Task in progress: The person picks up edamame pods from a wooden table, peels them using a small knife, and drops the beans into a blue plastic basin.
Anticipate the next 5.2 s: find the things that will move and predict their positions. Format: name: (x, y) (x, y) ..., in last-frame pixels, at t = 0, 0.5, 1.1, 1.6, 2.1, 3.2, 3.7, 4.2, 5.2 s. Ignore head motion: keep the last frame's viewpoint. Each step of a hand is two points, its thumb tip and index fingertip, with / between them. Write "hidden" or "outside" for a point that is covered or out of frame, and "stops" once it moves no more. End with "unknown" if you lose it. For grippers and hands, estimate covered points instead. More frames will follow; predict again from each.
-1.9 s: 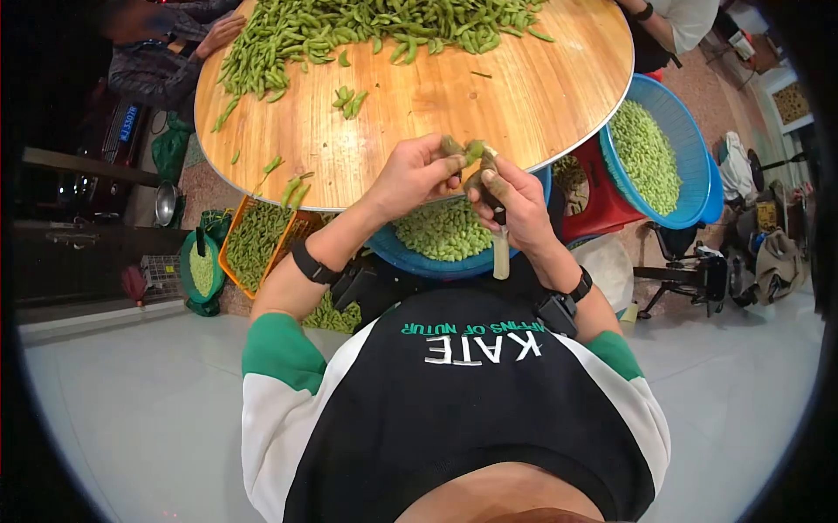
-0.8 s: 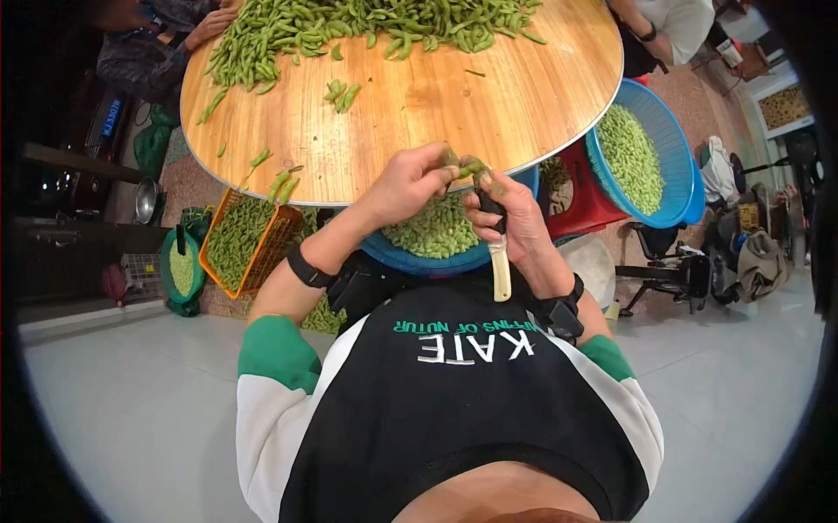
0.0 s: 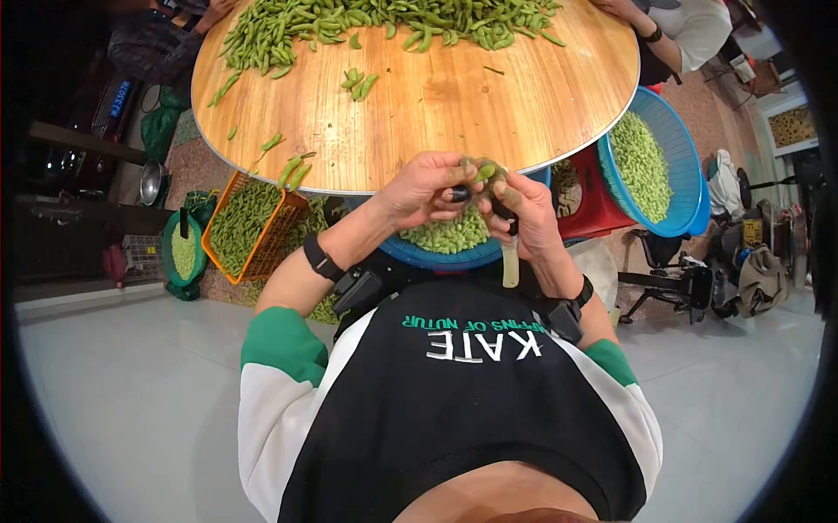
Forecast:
small knife with cream handle: (509, 238) (509, 234) (519, 231) (510, 197) (501, 221) (497, 238) (498, 235) (490, 209) (486, 202)
green edamame pod: (484, 173) (486, 182) (476, 184) (479, 180) (485, 172) (471, 191) (467, 196) (462, 200) hidden
left hand: (474, 168)/(481, 185) (475, 177)/(471, 200) (470, 191)/(471, 185) (470, 184)/(472, 182) (473, 175)/(472, 168) (460, 194)/(458, 189) (460, 201)/(458, 207) (458, 213)/(456, 212) (369, 89)/(365, 83)
right hand: (502, 184)/(480, 182) (497, 186)/(488, 187) (492, 191)/(490, 191) (489, 193)/(501, 188) (484, 182)/(486, 181) (480, 200)/(474, 201) (480, 204)/(475, 200) (470, 209)/(477, 188) (468, 210)/(461, 184)

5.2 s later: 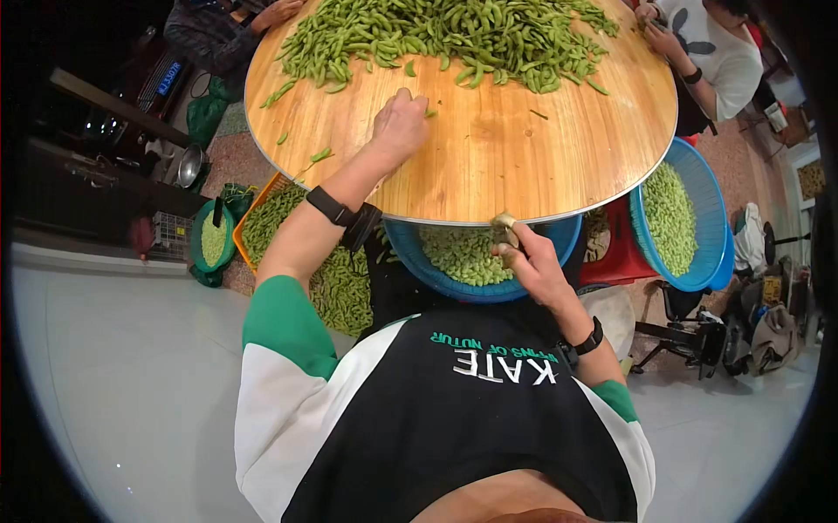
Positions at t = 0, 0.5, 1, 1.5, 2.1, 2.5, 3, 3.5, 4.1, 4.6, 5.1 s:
small knife with cream handle: (517, 243) (524, 264) (523, 270) (524, 278) (531, 232) (514, 244) (512, 250) (521, 249) (522, 268) (518, 268) (514, 242)
green edamame pod: hidden (507, 193) (507, 200) (507, 205) (509, 217) (502, 234) (436, 259) hidden hidden hidden hidden
green edamame pod: hidden (421, 118) (421, 118) (421, 118) (421, 118) (421, 118) (421, 118) (425, 111) (504, 203) (497, 206) (489, 220)
left hand: (420, 118)/(417, 112) (494, 199)/(500, 202) (491, 204)/(490, 204) (496, 218)/(500, 203) (492, 232)/(488, 229) (490, 241)/(490, 236) (415, 269)/(414, 263) (419, 116)/(415, 113) (500, 209)/(501, 203) (492, 213)/(493, 211) (491, 216)/(493, 218)
right hand: (499, 248)/(496, 223) (519, 213)/(501, 191) (520, 220)/(503, 200) (523, 218)/(510, 209) (512, 227)/(521, 202) (503, 234)/(509, 211) (506, 249)/(508, 230) (503, 252)/(506, 231) (519, 219)/(501, 209) (512, 226)/(493, 212) (502, 237)/(496, 209)

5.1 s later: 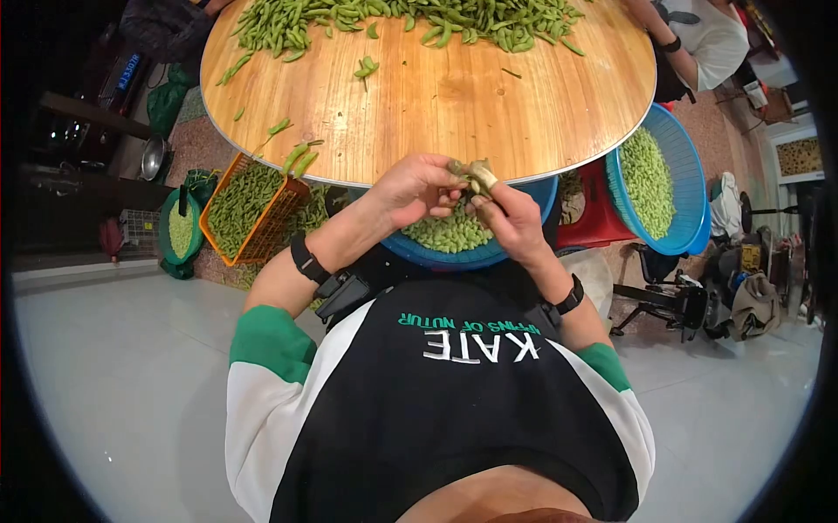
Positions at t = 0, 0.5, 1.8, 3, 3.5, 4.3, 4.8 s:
small knife with cream handle: (490, 205) (502, 208) (503, 234) (510, 236) (514, 239) (513, 242) (519, 236)
green edamame pod: (462, 183) (370, 207) hidden hidden hidden hidden hidden
green edamame pod: hidden hidden (480, 163) (487, 178) (489, 193) (485, 198) (484, 203)
left hand: (465, 178)/(466, 180) (365, 206)/(356, 206) (477, 173)/(473, 161) (474, 188)/(473, 187) (477, 190)/(482, 203) (481, 199)/(482, 211) (465, 208)/(489, 199)
right hand: (477, 201)/(469, 171) (480, 209)/(484, 190) (497, 186)/(476, 164) (502, 187)/(488, 175) (505, 191)/(499, 195) (498, 198)/(498, 201) (501, 200)/(500, 199)

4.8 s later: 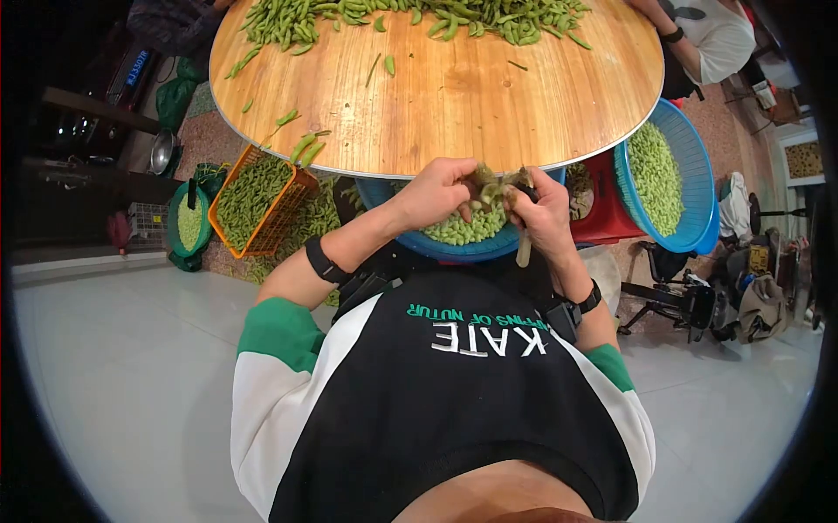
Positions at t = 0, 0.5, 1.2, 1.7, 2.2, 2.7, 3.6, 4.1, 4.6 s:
small knife with cream handle: (525, 226) (500, 222) (503, 224) (504, 222) (506, 224) (510, 187) (498, 199) (525, 188) (568, 61)
green edamame pod: (490, 192) (470, 180) hidden hidden hidden hidden hidden hidden hidden
green edamame pod: (389, 64) (389, 64) (398, 63) (487, 148) (487, 159) (490, 166) hidden hidden hidden
left hand: (471, 197)/(495, 188) (468, 185)/(466, 180) (395, 66)/(384, 65) (477, 154)/(478, 160) (468, 154)/(477, 155) (481, 164)/(480, 170) (381, 84)/(385, 69) (302, 73)/(296, 68) outside
right hand: (506, 190)/(506, 189) (482, 180)/(478, 173) (494, 178)/(478, 161) (499, 173)/(481, 155) (497, 182)/(482, 154) (490, 182)/(493, 157) (478, 203)/(484, 187) (509, 156)/(498, 139) (569, 32)/(565, 22)

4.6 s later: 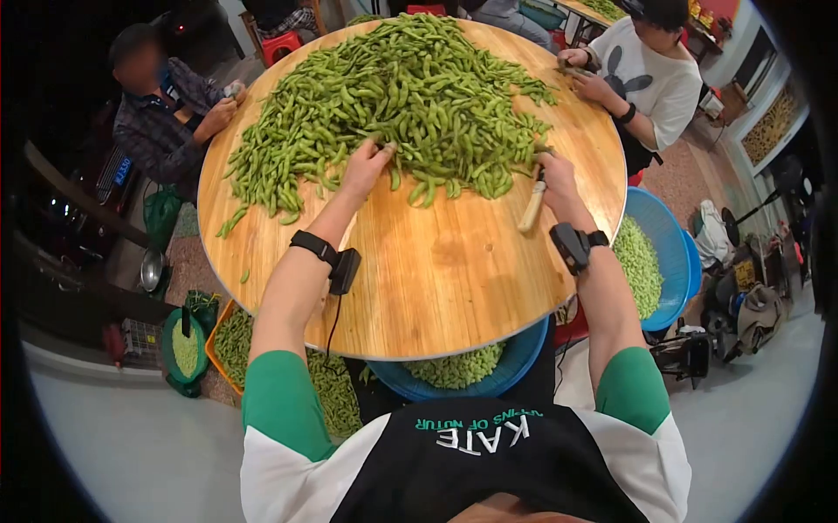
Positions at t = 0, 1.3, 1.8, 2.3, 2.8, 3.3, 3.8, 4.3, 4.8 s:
small knife with cream handle: (538, 192) (511, 250) (504, 379) (492, 396) (497, 403) (506, 408) (514, 406) (492, 369) (486, 372)
green edamame pod: hidden (417, 316) (421, 313) (461, 337) (470, 344) (476, 349) (485, 347) (472, 360) (470, 373)
bunch of edamame pods: (458, 146) (419, 245) stops
left hand: (391, 146)/(388, 144) (355, 229)/(343, 210) (411, 329)/(405, 321) (449, 353)/(450, 355) (451, 353)/(454, 354) (467, 371)/(461, 365) (463, 356)/(475, 367) (460, 382)/(456, 381) (462, 386)/(457, 387)
right hand: (535, 161)/(531, 150) (481, 218)/(470, 204) (485, 337)/(467, 324) (478, 361)/(456, 342) (485, 363)/(465, 350) (494, 362)/(469, 348) (496, 365)/(479, 352) (474, 373)/(477, 352) (482, 372)/(482, 363)

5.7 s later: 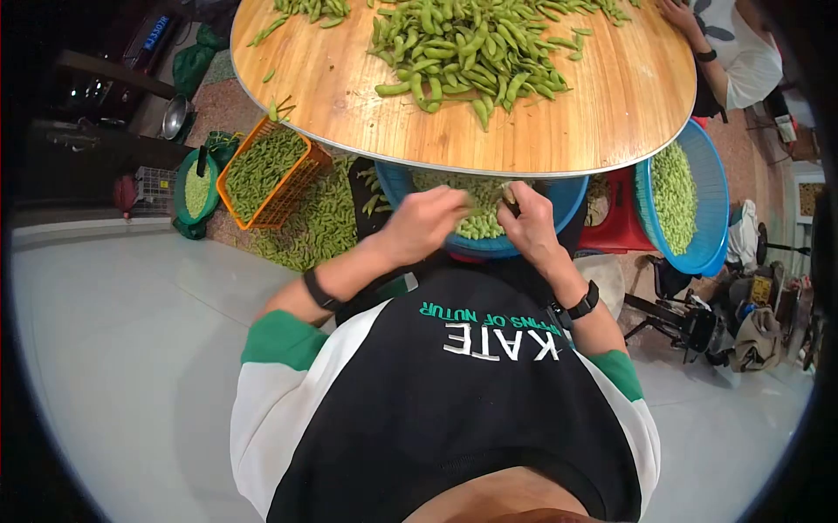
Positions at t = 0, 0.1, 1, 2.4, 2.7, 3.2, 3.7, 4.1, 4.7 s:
small knife with cream handle: (512, 207) (513, 205) (515, 231) (530, 242) (508, 252) (523, 258) (521, 255) (520, 248) (523, 210)
green edamame pod: (471, 207) (413, 206) hidden hidden hidden hidden hidden hidden hidden
green edamame pod: (392, 89) (392, 89) (490, 145) (507, 165) (477, 172) (507, 175) (494, 178) (501, 171) (497, 190)
left hand: (462, 217)/(464, 202) (400, 209)/(402, 202) (481, 153)/(478, 152) (320, 196)/(324, 187) (454, 191)/(442, 179) (486, 172)/(489, 198) (490, 182)/(491, 190) (487, 180)/(491, 181) (488, 204)/(476, 200)
right hand: (502, 206)/(510, 198) (502, 206)/(509, 198) (510, 169)/(487, 163) (529, 182)/(503, 154) (503, 186)/(476, 160) (520, 193)/(496, 189) (518, 195)/(498, 186) (514, 192)/(496, 190) (508, 201)/(517, 174)

